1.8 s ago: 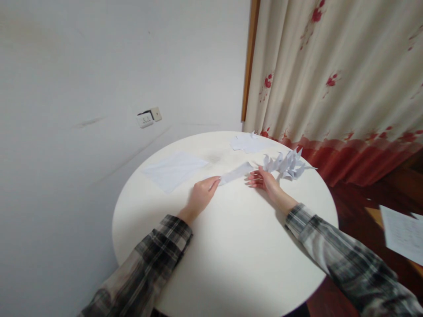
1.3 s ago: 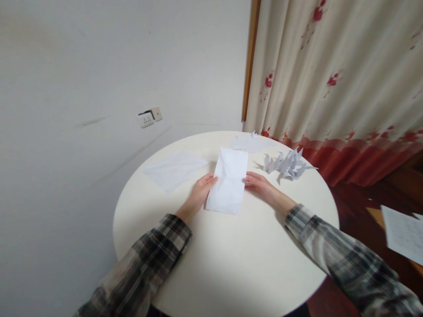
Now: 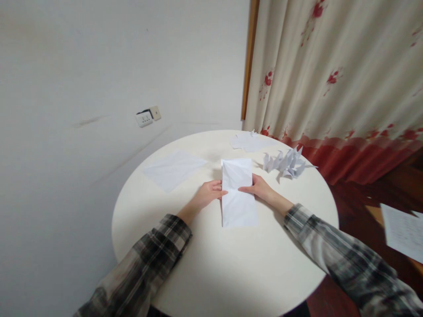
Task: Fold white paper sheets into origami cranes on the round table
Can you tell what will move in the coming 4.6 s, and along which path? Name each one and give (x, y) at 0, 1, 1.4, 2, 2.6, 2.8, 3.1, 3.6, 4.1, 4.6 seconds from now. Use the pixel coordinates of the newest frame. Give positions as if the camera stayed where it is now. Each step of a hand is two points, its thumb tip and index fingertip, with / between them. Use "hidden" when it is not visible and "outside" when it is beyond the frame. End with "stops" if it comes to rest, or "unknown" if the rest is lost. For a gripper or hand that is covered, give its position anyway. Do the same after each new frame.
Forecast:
folded white paper sheet: (238, 192) (239, 191) (237, 191) (237, 190) (236, 190) (233, 192) (229, 199) (231, 211) stops
left hand: (229, 193)/(230, 184) (229, 190)/(232, 184) (227, 189)/(226, 184) (227, 189)/(227, 184) (227, 189)/(226, 184) (224, 189)/(225, 186) (222, 189)/(226, 187) (226, 199)/(232, 197) stops
right hand: (239, 190)/(238, 179) (240, 187)/(239, 178) (239, 188)/(239, 178) (239, 188)/(240, 179) (239, 188)/(239, 178) (240, 185)/(239, 176) (244, 179)/(244, 175) (241, 187)/(241, 187) (242, 186)/(246, 186) (245, 178)/(246, 180)

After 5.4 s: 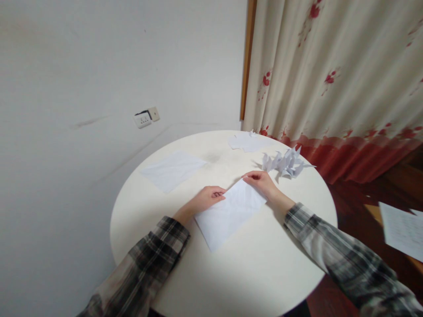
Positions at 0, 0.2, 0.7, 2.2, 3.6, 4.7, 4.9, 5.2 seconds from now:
folded white paper sheet: (229, 212) (229, 212) (230, 211) (235, 189) (234, 194) stops
left hand: (225, 199)/(230, 197) (225, 199)/(230, 198) (225, 199)/(229, 197) (213, 182)/(212, 179) (218, 191)/(233, 186) (233, 204)/(234, 187) (232, 206)/(233, 187) (232, 208)/(233, 187)
right hand: (244, 179)/(244, 180) (244, 179)/(244, 179) (245, 178)/(244, 179) (258, 167)/(256, 167) (253, 178)/(251, 178) (234, 202)/(233, 188) (234, 204)/(233, 189) (234, 207)/(233, 189)

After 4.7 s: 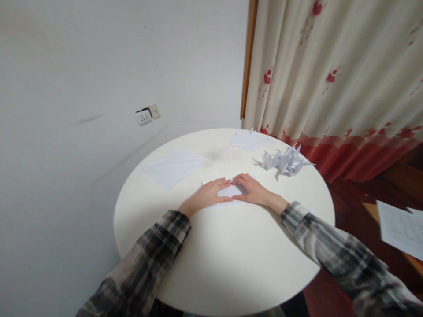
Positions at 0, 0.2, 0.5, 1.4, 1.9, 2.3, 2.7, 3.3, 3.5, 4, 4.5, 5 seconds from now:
left hand: (232, 201)/(233, 184) (231, 203)/(233, 184) (231, 205)/(232, 184) (224, 211)/(228, 185) (222, 210)/(229, 192) (221, 201)/(228, 197) (219, 206)/(226, 196) (213, 211)/(223, 193) (211, 211)/(222, 192) (213, 210)/(222, 191) (232, 200)/(238, 192) (232, 205)/(239, 200)

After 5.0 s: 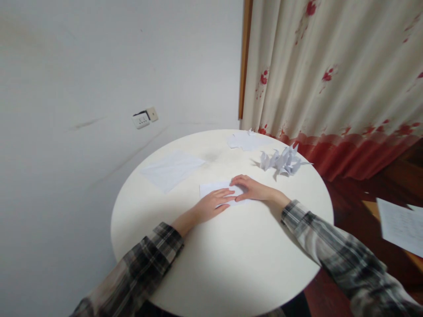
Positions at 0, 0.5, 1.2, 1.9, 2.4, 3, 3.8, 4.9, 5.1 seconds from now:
folded white paper sheet: (233, 192) (232, 194) (234, 193) (232, 194) (232, 193) (232, 193) (232, 192) (221, 214) (236, 214)
right hand: (236, 202)/(230, 187) (239, 207)/(229, 189) (244, 207)/(231, 191) (244, 202)/(234, 193) (247, 204)/(236, 193) (251, 205)/(238, 191) (253, 203)/(243, 188) (236, 197)/(233, 194) (237, 194)/(235, 193)

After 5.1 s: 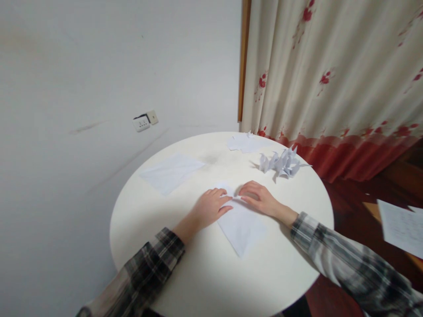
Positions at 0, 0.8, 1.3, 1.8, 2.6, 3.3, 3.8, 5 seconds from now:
folded white paper sheet: (240, 220) (233, 201) (231, 200) (235, 198) (239, 189) (241, 192) (239, 191) (230, 193)
left hand: (231, 209)/(232, 200) (228, 205)/(227, 191) (225, 204)/(220, 188) (227, 190)/(229, 182) (231, 194)/(237, 188) (230, 197)/(239, 193) (231, 197)/(238, 193) (230, 195)/(233, 184)
right hand: (242, 199)/(239, 198) (240, 204)/(231, 197) (241, 203)/(231, 196) (237, 192)/(231, 185) (248, 174)/(251, 166) (246, 179)/(245, 172) (243, 178)/(249, 166) (245, 203)/(232, 198)

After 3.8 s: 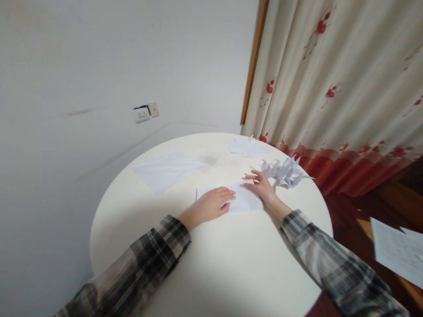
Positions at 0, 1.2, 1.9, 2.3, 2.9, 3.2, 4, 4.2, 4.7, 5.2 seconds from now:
folded white paper sheet: (238, 198) (229, 200) (231, 199) (232, 201) (235, 203) (235, 207) stops
left hand: (229, 205)/(237, 201) (228, 202)/(232, 190) (229, 205)/(231, 190) (229, 205)/(231, 191) (232, 206)/(235, 193) (234, 208)/(240, 196) stops
right hand: (244, 185)/(250, 172) (244, 213)/(231, 206) (243, 215)/(231, 214) (245, 216)/(232, 214) (248, 197)/(247, 197) (237, 203)/(247, 199) (257, 224)/(255, 208) (259, 226)/(256, 208) (262, 230)/(255, 209) (262, 231)/(255, 210)

